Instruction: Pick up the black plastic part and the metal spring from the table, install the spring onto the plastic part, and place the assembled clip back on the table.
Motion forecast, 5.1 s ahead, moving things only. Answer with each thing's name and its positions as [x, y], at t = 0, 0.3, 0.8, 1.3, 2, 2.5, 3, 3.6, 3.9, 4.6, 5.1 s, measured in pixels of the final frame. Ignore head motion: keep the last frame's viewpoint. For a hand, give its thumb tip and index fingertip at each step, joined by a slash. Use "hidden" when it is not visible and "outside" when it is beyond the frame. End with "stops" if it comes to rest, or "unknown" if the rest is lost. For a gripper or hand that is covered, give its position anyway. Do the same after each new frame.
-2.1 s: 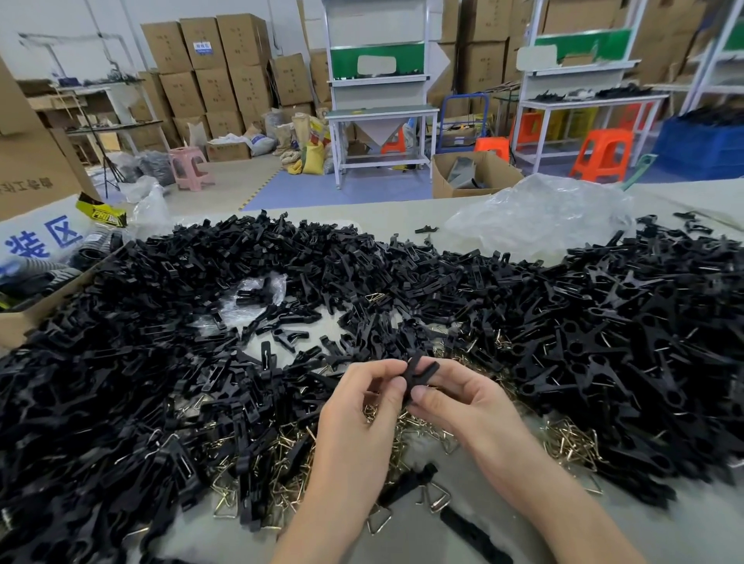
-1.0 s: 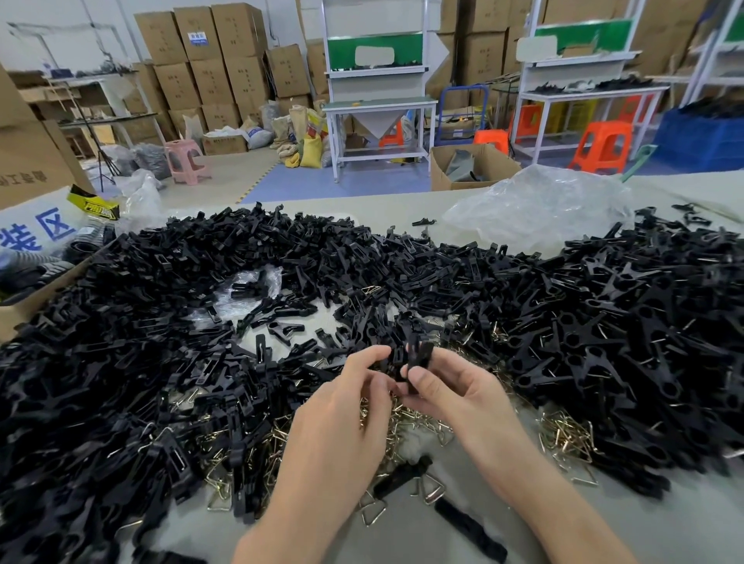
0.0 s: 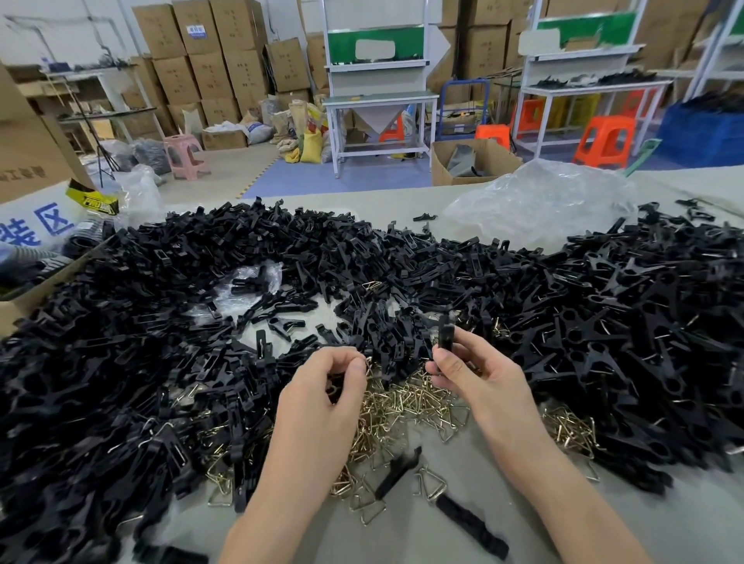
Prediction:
black plastic clip: [445, 335] [424, 355] [403, 382] [403, 388] [381, 393] hidden hidden hidden hidden hidden hidden
left hand: [360, 362]/[369, 367] [359, 362]/[381, 347] [389, 378]/[385, 347] [407, 373]/[408, 359] [409, 390]/[427, 393] [422, 391]/[434, 392] [341, 351]/[353, 335] [275, 346]/[241, 320] [273, 342]/[269, 311] [230, 303]/[239, 304] [214, 285]/[221, 285]
right hand: [437, 356]/[438, 325] [414, 377]/[417, 334] [411, 395]/[393, 363] [401, 404]/[385, 370] [390, 415]/[376, 355] [398, 419]/[379, 393] [503, 327]/[483, 310] [453, 355]/[438, 340] [451, 358]/[436, 343] [452, 362]/[435, 347] [452, 365]/[432, 353]

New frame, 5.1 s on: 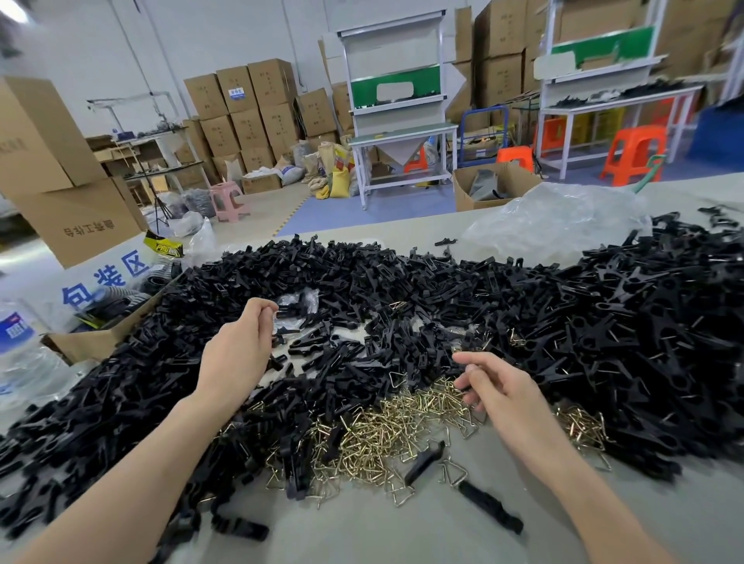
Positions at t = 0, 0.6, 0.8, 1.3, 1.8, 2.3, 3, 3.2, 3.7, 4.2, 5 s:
black plastic clip half: hidden hidden hidden hidden [446, 360] [440, 358] [451, 357] [456, 354] [436, 356] [436, 356] [446, 376]
black plastic clip half: hidden hidden hidden hidden [407, 357] [412, 345] [420, 355] [421, 357] [425, 349] [427, 352] [437, 368]
left hand: [267, 308]/[271, 308] [275, 322]/[287, 317] [331, 319]/[347, 303] [397, 352]/[400, 319] [414, 366]/[404, 319] [418, 354]/[412, 327] [430, 365]/[429, 343] [426, 358]/[431, 344] [416, 359]/[419, 329] [419, 358]/[425, 346] [431, 361]/[429, 357]
right hand: [469, 369]/[450, 358] [469, 370]/[450, 359] [448, 370]/[435, 350] [427, 385]/[416, 395] [449, 370]/[443, 351] [445, 369]/[432, 359] [453, 360]/[448, 347] [459, 357]/[452, 342] [443, 367]/[437, 342] stops

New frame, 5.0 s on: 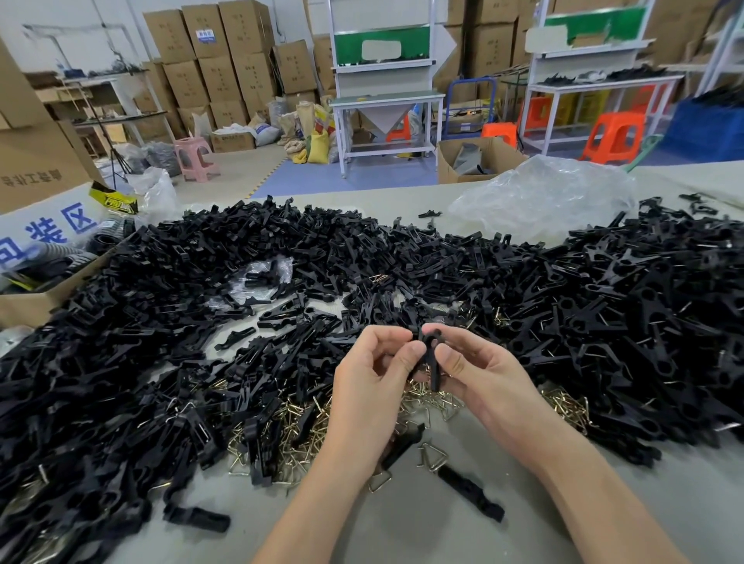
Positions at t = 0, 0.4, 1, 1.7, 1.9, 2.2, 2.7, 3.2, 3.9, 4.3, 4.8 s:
black plastic clip half: [432, 358] [462, 343] [456, 341] [426, 344] [426, 345] [429, 344] [434, 341] [433, 345] [402, 371] [395, 369] [410, 375]
black plastic clip half: [423, 349] [458, 341] [453, 339] [423, 337] [423, 338] [425, 336] [431, 333] [429, 337] hidden hidden hidden
brass wire spring: hidden hidden hidden [408, 343] [408, 344] [410, 343] [417, 348] [421, 354] hidden hidden hidden
left hand: [417, 341]/[415, 337] [433, 397]/[417, 366] [398, 350]/[409, 345] [396, 337]/[403, 350] [402, 332]/[412, 349] [401, 329]/[418, 346] [412, 335]/[423, 351] [419, 338]/[444, 348] [442, 360]/[462, 362] [425, 347]/[437, 371] [445, 352]/[456, 365]
right hand: [434, 348]/[420, 323] [467, 336]/[456, 319] [463, 333]/[453, 315] [441, 355]/[436, 330] [442, 355]/[436, 332] [443, 353]/[440, 330] [446, 349]/[445, 329] [445, 354]/[434, 331] [420, 373]/[400, 360] [410, 378]/[411, 321] [415, 387]/[392, 351]

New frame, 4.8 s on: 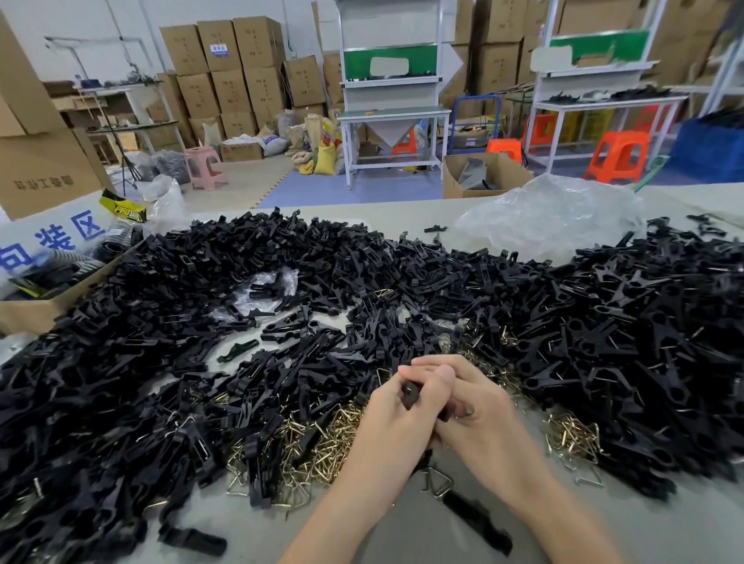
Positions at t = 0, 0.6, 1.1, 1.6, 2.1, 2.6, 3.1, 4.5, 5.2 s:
black plastic clip half: hidden hidden hidden hidden hidden [430, 364] [437, 361] [428, 364] [447, 346]
black plastic clip half: hidden hidden hidden [331, 302] [413, 358] [381, 361] [389, 353] [410, 364] [442, 346]
left hand: [453, 374]/[463, 386] [427, 368]/[429, 345] [358, 348]/[368, 328] [330, 307]/[340, 301] [424, 363]/[444, 340] [393, 359]/[408, 355] [404, 358]/[402, 334] [408, 365]/[421, 358] [412, 384]/[409, 363]
right hand: [420, 407]/[398, 371] [494, 342]/[452, 358] [480, 348]/[443, 359] [483, 349]/[441, 367] [426, 376]/[410, 356] [436, 371]/[421, 351] [440, 370]/[427, 348] [427, 380]/[417, 349] [450, 363]/[451, 336]

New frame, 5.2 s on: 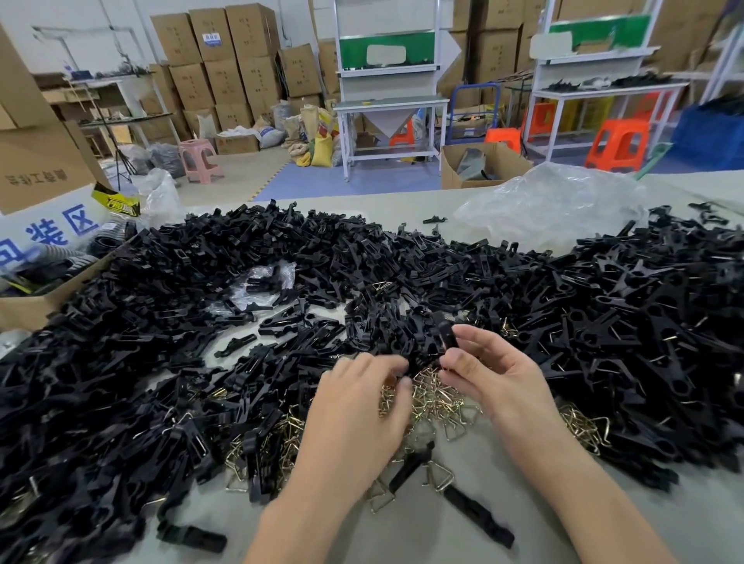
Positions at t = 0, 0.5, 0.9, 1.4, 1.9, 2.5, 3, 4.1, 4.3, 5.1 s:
black plastic clip half: [448, 338] [444, 342] [422, 366] [421, 373] [420, 375] [418, 383] [415, 379] hidden hidden hidden
black plastic clip half: [443, 338] [439, 341] [418, 359] [417, 367] [415, 369] [414, 371] [408, 373] hidden hidden hidden
left hand: [412, 377]/[409, 356] [407, 374]/[415, 366] [391, 357]/[391, 373] [398, 359]/[397, 378] [403, 361]/[402, 384] [435, 373]/[444, 371] [435, 367]/[447, 373] [407, 353]/[421, 339] [369, 353]/[376, 339] [414, 339]/[410, 312]
right hand: [451, 356]/[452, 328] [445, 360]/[450, 332] [420, 386]/[414, 351] [417, 386]/[410, 354] [419, 389]/[408, 356] [426, 395]/[412, 363] [423, 401]/[402, 361] [583, 302]/[571, 296] [484, 340]/[473, 317] [457, 361]/[445, 345]

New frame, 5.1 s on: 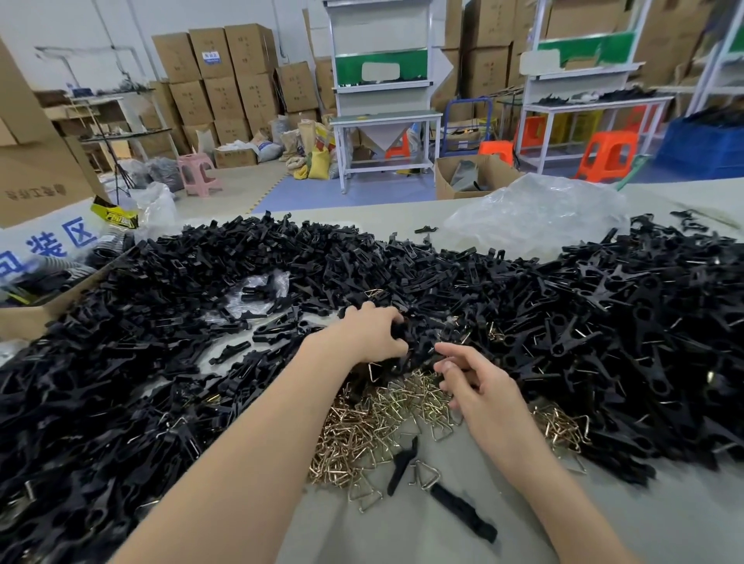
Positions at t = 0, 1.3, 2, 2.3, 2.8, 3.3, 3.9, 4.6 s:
black plastic clip half: hidden hidden [429, 353] [427, 359] [414, 366] [414, 361] [407, 363] [428, 352]
black plastic clip half: hidden [334, 348] [367, 365] [373, 359] [384, 350] [395, 360] [401, 359] [426, 348]
left hand: [403, 344]/[400, 318] [341, 359]/[341, 334] [398, 382]/[363, 313] [389, 367]/[392, 344] [378, 362]/[387, 345] [394, 370]/[404, 355] [387, 379]/[403, 366] [385, 391]/[380, 398]
right hand: [444, 364]/[432, 348] [416, 365]/[401, 347] [433, 360]/[420, 335] [422, 368]/[411, 343] [407, 379]/[402, 347] [402, 378]/[400, 344] [397, 385]/[385, 366] [417, 371]/[413, 346]

